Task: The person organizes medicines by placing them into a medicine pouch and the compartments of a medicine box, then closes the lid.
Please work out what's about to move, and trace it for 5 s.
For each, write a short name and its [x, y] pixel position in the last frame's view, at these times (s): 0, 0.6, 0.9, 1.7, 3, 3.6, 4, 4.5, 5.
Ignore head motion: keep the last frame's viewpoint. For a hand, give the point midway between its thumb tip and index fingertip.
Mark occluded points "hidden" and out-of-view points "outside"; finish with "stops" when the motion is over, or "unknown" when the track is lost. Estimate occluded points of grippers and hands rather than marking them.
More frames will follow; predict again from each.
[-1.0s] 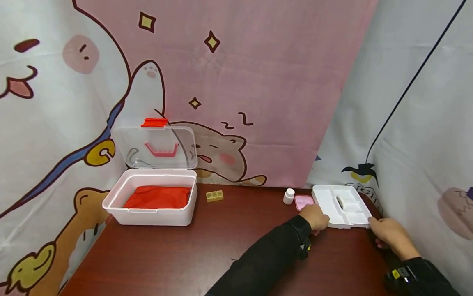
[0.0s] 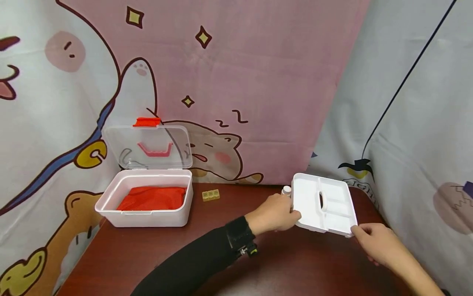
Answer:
white compartment tray: [324, 204] [257, 217] [250, 224] stops
small white medicine bottle: [286, 192] [286, 192] [286, 192] [286, 192] [286, 192] [285, 193] [285, 193] [274, 203] [263, 228]
left hand: [296, 219] [230, 241] [222, 248] [224, 232] [225, 224] stops
right hand: [356, 236] [292, 243] [283, 248] [282, 242] [290, 202] [289, 192] [290, 193] [278, 203] [266, 230]

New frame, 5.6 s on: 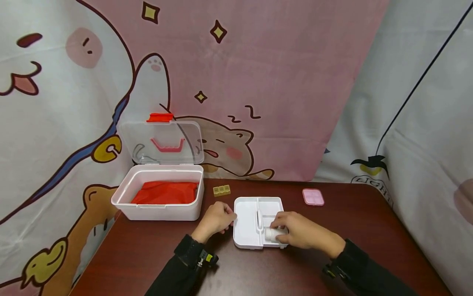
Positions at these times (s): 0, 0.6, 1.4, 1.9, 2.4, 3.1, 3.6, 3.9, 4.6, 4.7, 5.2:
pink square pill case: [313, 197] [313, 197] [313, 197] [313, 197] [312, 196] [311, 196] [306, 195] [291, 195] [249, 217] [247, 221] [245, 228]
right hand: [276, 236] [275, 236] [277, 228] [291, 213] [315, 197] [314, 199] [307, 197] [291, 198] [251, 222] [249, 226] [247, 233]

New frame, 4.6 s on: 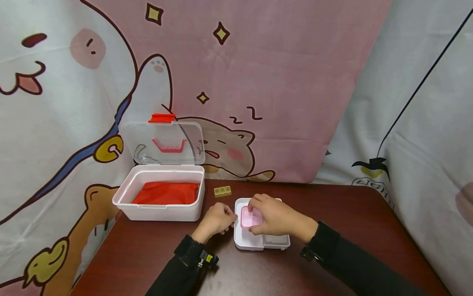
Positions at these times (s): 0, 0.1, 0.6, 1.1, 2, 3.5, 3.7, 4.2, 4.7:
pink square pill case: [251, 218] [248, 221] [246, 229] [244, 232] [250, 233] stops
left hand: [237, 220] [237, 220] [237, 221] [237, 221] [237, 220] [236, 218] [234, 207] [241, 177] [232, 187]
right hand: [252, 223] [250, 227] [248, 235] [248, 237] [280, 200] [285, 216] stops

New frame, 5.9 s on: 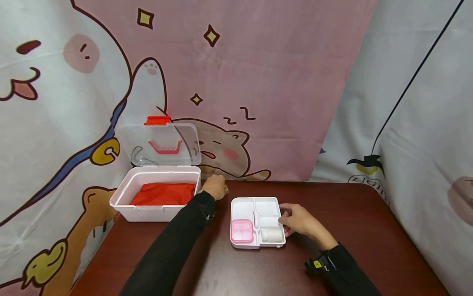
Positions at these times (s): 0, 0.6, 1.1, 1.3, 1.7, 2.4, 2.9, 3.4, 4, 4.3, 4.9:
yellow rectangular pill case: [225, 190] [250, 183] [269, 199] [270, 202] [273, 206] [273, 208] [267, 202] stops
left hand: [226, 189] [250, 187] [268, 203] [269, 207] [271, 208] [271, 209] [251, 201] [232, 212] [233, 218] stops

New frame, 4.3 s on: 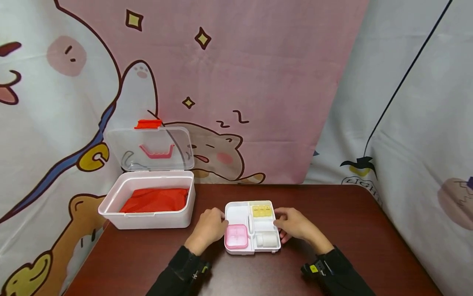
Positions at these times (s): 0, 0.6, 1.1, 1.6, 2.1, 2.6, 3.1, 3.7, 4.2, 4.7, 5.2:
white compartment tray: [251, 228] [251, 228] [251, 227] [253, 225] [243, 214] [200, 197] [159, 189] [141, 190] [134, 190] stops
left hand: [228, 223] [228, 223] [228, 226] [230, 224] [217, 209] [175, 194] [136, 186] [117, 186] [110, 186] [110, 184] [106, 183]
right hand: [277, 219] [275, 220] [275, 219] [277, 217] [269, 203] [229, 187] [188, 182] [167, 185] [160, 184] [157, 183] [153, 184]

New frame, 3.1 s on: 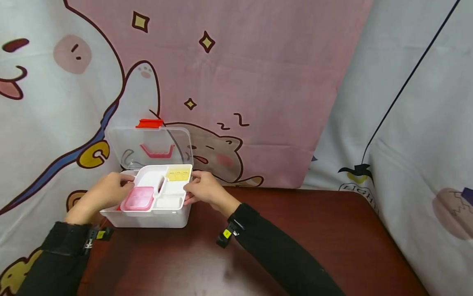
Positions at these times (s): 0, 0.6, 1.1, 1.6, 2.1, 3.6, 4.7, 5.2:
white compartment tray: [158, 188] [140, 189] [133, 188] [133, 186] [130, 186] [132, 184] [131, 183] [133, 188]
left hand: [135, 184] [116, 184] [109, 183] [109, 181] [105, 180] [107, 180] [106, 179] [109, 184]
right hand: [187, 182] [165, 184] [159, 183] [156, 183] [152, 183] [154, 181] [153, 179] [153, 187]

